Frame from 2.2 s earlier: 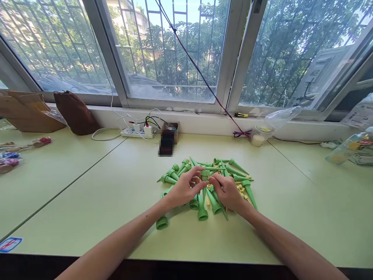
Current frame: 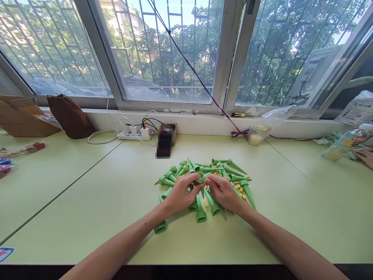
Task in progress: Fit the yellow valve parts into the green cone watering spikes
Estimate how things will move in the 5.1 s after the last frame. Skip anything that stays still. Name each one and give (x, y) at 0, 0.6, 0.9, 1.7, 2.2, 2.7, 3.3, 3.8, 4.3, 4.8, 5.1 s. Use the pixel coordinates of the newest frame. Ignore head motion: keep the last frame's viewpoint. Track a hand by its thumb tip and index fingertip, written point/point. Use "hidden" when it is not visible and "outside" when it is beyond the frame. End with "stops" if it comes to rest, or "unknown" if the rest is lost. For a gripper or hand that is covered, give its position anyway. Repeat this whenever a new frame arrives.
left hand: (204, 184)/(200, 187) (206, 185)/(198, 188) (205, 185)/(198, 190) (205, 184)/(202, 180) (206, 183)/(202, 178) (206, 181)/(202, 178) (206, 180)/(201, 175) (206, 182)/(202, 177) stops

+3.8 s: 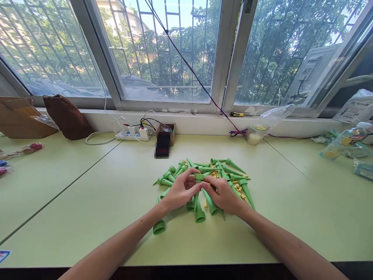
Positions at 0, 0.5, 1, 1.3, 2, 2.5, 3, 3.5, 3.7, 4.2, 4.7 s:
yellow valve part: (206, 183) (205, 183) (205, 182) (205, 181) (204, 180) (205, 181) (205, 180) (208, 178) (211, 176) stops
left hand: (205, 182)/(201, 177) (204, 183)/(201, 176) (204, 184)/(200, 178) (205, 184)/(201, 179) (202, 180)/(198, 177) (202, 180)/(198, 178) (202, 181)/(199, 174) (203, 182)/(199, 170) (204, 184)/(201, 172) (205, 185)/(199, 185) (204, 183)/(201, 182)
right hand: (202, 183)/(210, 193) (203, 183)/(212, 192) (202, 184)/(212, 192) (203, 184)/(212, 192) (204, 181)/(206, 190) (203, 183)/(204, 189) (203, 183)/(206, 189) (206, 179)/(207, 186) (208, 178)/(209, 184) stops

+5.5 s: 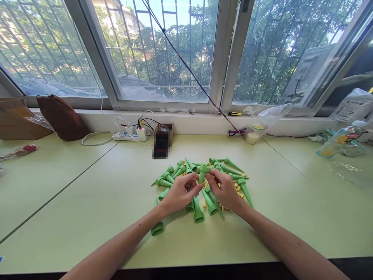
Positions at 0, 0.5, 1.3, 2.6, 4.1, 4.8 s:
right hand: (207, 176)/(210, 185) (207, 176)/(210, 184) (207, 176)/(209, 185) (202, 181)/(202, 183) (201, 183)/(202, 184) (202, 182)/(205, 183)

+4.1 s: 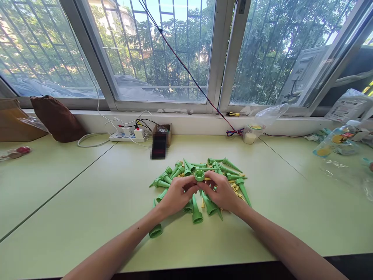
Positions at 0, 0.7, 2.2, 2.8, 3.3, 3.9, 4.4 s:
green cone watering spike: (199, 178) (201, 176) (205, 170) (215, 160) (203, 177) (202, 180) hidden
yellow valve part: (207, 179) (208, 177) (212, 171) (223, 163) (209, 177) hidden hidden
left hand: (199, 186)/(196, 193) (201, 184)/(199, 192) (202, 185)/(199, 194) (202, 184)/(200, 192) (201, 183)/(201, 190) (199, 181)/(199, 187) (196, 176)/(195, 183)
right hand: (199, 184)/(201, 185) (201, 183)/(204, 183) (204, 177)/(207, 172) (214, 166)/(219, 154) (205, 177)/(203, 171) (200, 183)/(196, 179) (207, 175)/(202, 174)

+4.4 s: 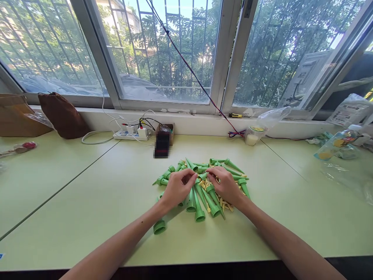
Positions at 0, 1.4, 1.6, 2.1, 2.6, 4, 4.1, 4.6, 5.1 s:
yellow valve part: hidden hidden hidden hidden hidden (208, 172) (207, 172) (202, 177) (207, 175)
left hand: (199, 175)/(197, 182) (199, 176)/(198, 183) (199, 176)/(198, 183) (199, 177)/(198, 184) (199, 177)/(198, 184) (199, 187)/(203, 181) (198, 186)/(202, 181) (196, 177)/(200, 175) (201, 176)/(201, 168)
right hand: (209, 175)/(204, 173) (213, 178)/(208, 179) (215, 178)/(208, 178) (218, 177)/(210, 177) (218, 177)/(211, 177) (210, 173)/(207, 176) (210, 173)/(206, 175) (205, 179)/(200, 177) (209, 176)/(205, 177)

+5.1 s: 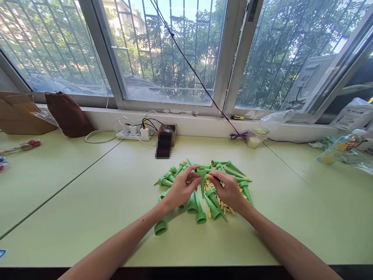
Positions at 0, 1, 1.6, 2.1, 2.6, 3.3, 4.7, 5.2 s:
right hand: (210, 177)/(207, 178) (206, 179)/(205, 184) (207, 180)/(206, 187) (206, 180)/(206, 187) (209, 175)/(214, 183) (209, 175)/(210, 180) (206, 180)/(204, 179) (206, 179)/(204, 179)

